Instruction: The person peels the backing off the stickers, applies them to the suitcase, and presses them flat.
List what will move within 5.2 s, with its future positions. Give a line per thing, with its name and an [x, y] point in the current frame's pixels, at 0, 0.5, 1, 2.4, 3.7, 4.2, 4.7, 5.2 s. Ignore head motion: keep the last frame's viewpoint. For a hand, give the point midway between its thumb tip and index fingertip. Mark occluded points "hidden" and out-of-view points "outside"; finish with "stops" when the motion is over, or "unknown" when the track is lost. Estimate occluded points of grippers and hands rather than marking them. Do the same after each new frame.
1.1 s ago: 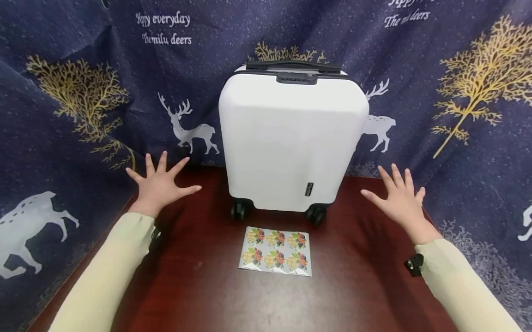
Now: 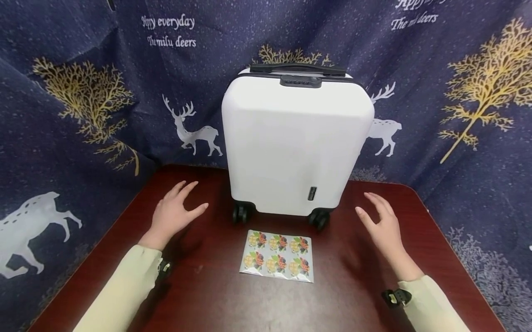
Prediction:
left hand: [198, 194] [208, 203] [216, 215] [238, 231] [238, 232] [239, 230] [249, 233] [249, 235]
right hand: [361, 202] [337, 211] [313, 219] [275, 234] [262, 239] stops

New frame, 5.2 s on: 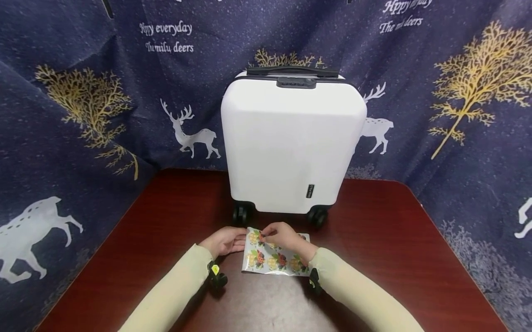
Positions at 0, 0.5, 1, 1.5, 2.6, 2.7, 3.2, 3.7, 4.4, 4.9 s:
right hand: [261, 240] [260, 236] [253, 233] stops

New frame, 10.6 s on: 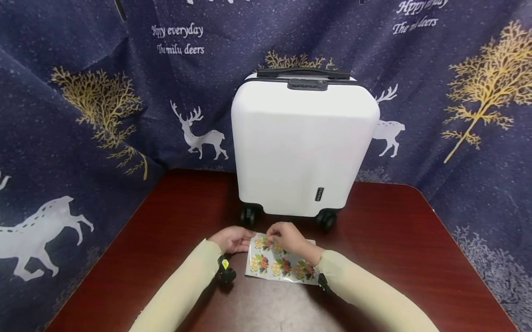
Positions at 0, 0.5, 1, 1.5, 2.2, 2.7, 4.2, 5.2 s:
colorful fruit sticker: [264, 243] [265, 244] [266, 245] [267, 245] [271, 245] [275, 242] [281, 215] [276, 181]
right hand: [267, 240] [268, 241] [270, 242] [271, 242] [276, 242] [281, 239] [289, 211] [285, 178]

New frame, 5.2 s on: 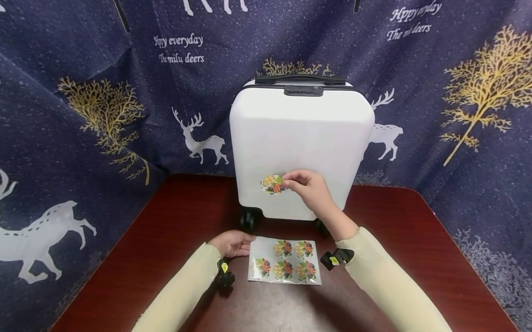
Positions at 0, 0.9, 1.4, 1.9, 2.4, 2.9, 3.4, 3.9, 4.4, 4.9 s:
colorful fruit sticker: [274, 184] [269, 158] [268, 148] [266, 142] [262, 141] stops
right hand: [282, 182] [280, 156] [279, 146] [276, 143] [272, 143] [270, 142] stops

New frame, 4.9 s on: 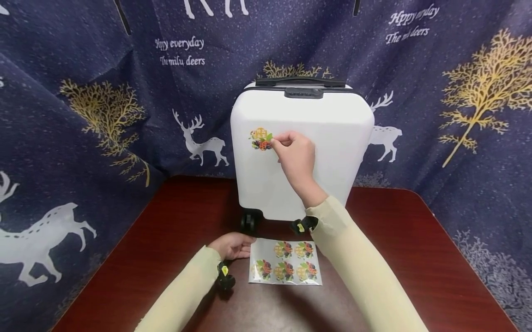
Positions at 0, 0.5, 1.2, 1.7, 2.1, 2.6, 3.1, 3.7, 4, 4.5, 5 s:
right hand: [271, 140] [273, 142] [276, 164] [280, 180] [280, 193] [283, 210] [283, 228] [283, 239] [285, 237] [283, 240] [283, 245]

